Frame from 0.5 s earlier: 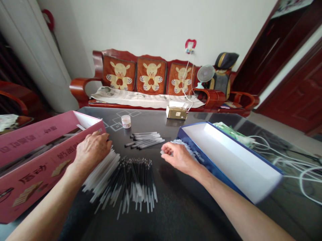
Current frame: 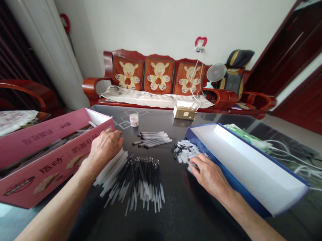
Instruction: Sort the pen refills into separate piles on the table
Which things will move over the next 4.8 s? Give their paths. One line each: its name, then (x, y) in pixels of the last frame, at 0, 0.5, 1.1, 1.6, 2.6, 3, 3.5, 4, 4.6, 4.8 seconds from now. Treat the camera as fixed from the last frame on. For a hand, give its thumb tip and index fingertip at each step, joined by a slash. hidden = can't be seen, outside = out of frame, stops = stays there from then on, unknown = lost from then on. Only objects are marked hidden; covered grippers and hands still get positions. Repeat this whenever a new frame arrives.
translucent pen barrel: hidden hidden hidden hidden (142, 154) (133, 152) (133, 156) (133, 157) (134, 156) (134, 154)
left hand: (122, 137)/(121, 135) (137, 142)/(135, 145) (146, 151)/(144, 155) (145, 151)/(143, 155) (146, 135)/(150, 142) (153, 149)/(153, 147) (152, 151)/(149, 154) stops
right hand: (191, 165)/(189, 165) (186, 163)/(184, 165) (156, 130)/(153, 131) (152, 132)/(151, 132) (150, 147)/(148, 150) (157, 146)/(156, 148) (156, 149)/(155, 149) (156, 149)/(155, 150) (157, 149)/(155, 147) (157, 148)/(155, 153)

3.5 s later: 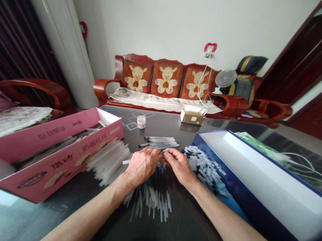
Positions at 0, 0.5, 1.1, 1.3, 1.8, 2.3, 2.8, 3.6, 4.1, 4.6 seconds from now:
translucent pen barrel: (141, 159) (141, 160) (141, 159) (141, 157) (141, 155) (141, 155) (139, 155) (143, 156) (138, 155) (142, 144)
black pen refill: hidden hidden hidden hidden hidden hidden (162, 153) (163, 158) (168, 174) (174, 193)
left hand: (160, 155)/(157, 158) (160, 157)/(156, 159) (160, 157)/(155, 159) (160, 156)/(156, 159) (159, 155)/(156, 158) (158, 156)/(155, 159) (158, 155)/(155, 157) (162, 159)/(159, 159) (161, 159)/(158, 158) (153, 149)/(159, 146)
right hand: (164, 153)/(163, 154) (164, 153)/(163, 154) (165, 153)/(163, 151) (165, 152)/(162, 157) (164, 153)/(162, 155) (163, 154)/(162, 153) (166, 152)/(165, 152) (166, 159)/(163, 161) (166, 161)/(160, 157) (172, 182)/(170, 183)

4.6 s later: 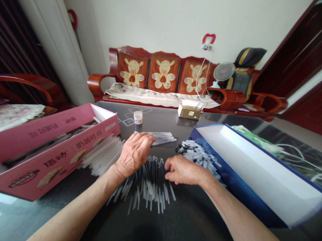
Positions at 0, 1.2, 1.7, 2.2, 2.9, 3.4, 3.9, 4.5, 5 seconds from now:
translucent pen barrel: (138, 139) (163, 147) (161, 149) hidden hidden hidden hidden hidden hidden
left hand: (149, 144)/(156, 141) (163, 152)/(161, 160) (162, 153)/(157, 160) (137, 138)/(136, 137) (128, 140)/(125, 142) (145, 147)/(143, 150) stops
right hand: (169, 176)/(167, 177) (168, 142)/(167, 138) (167, 140)/(165, 141) (169, 145)/(166, 143) (164, 148)/(160, 146) (192, 158)/(188, 157) (199, 159)/(198, 162) (162, 147)/(159, 146) (161, 146)/(158, 146)

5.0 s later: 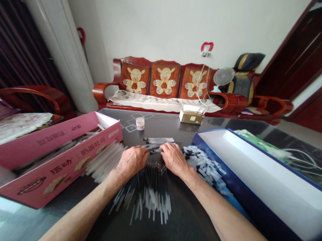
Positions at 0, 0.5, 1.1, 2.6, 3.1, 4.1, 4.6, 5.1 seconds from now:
translucent pen barrel: (155, 151) (160, 142) (140, 146) (136, 152) (135, 152) (135, 153) (135, 153) (145, 158)
left hand: (147, 152)/(145, 157) (161, 158)/(160, 141) (147, 148)/(153, 142) (152, 151)/(150, 149) (152, 151)/(149, 150) (153, 152)/(150, 151) (154, 153)/(151, 152) (162, 161)/(160, 159)
right hand: (163, 153)/(160, 152) (159, 143)/(164, 128) (161, 142)/(161, 144) (158, 145)/(156, 150) (157, 147)/(156, 149) (162, 147)/(161, 145) (192, 170)/(189, 173) (188, 171)/(183, 164)

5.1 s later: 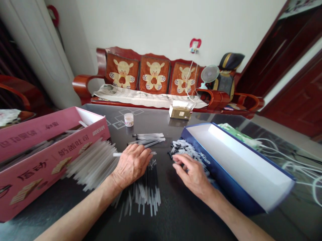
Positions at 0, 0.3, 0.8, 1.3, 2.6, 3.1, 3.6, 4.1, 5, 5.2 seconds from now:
translucent pen barrel: (134, 154) (144, 163) (130, 156) (116, 145) (149, 143) (153, 149) (155, 150) (131, 138) hidden hidden
black pen refill: hidden hidden (165, 159) (164, 168) hidden hidden hidden hidden hidden hidden
left hand: (152, 156)/(150, 154) (162, 169)/(161, 166) (153, 160)/(145, 161) (140, 146)/(139, 143) (146, 147)/(147, 145) (150, 154)/(149, 154) (155, 151)/(152, 163) (132, 139)/(130, 147) (105, 150)/(103, 149) (105, 148)/(104, 149)
right hand: (177, 164)/(172, 158) (168, 169)/(165, 168) (169, 164)/(169, 148) (168, 171)/(164, 169) (166, 139)/(166, 143) (160, 143)/(159, 144) (161, 142)/(159, 143) (165, 143)/(164, 141) (154, 152)/(152, 151) (154, 152)/(152, 151)

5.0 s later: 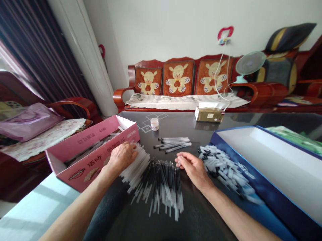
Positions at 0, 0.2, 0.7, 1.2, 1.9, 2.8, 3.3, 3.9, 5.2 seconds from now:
translucent pen barrel: hidden hidden hidden hidden hidden (169, 143) (151, 152) (151, 156) (152, 150)
left hand: (136, 150)/(134, 149) (136, 149)/(135, 150) (142, 149)/(140, 148) (164, 150)/(163, 148) (157, 145)/(158, 145) (169, 151)/(169, 141) (164, 150)/(165, 148) (167, 151)/(164, 152) (166, 151)/(164, 152)
right hand: (179, 156)/(177, 155) (179, 157)/(177, 156) (179, 157)/(176, 155) (195, 148)/(191, 145) (170, 152)/(166, 151) (178, 135)/(178, 133) (171, 145)/(171, 149) stops

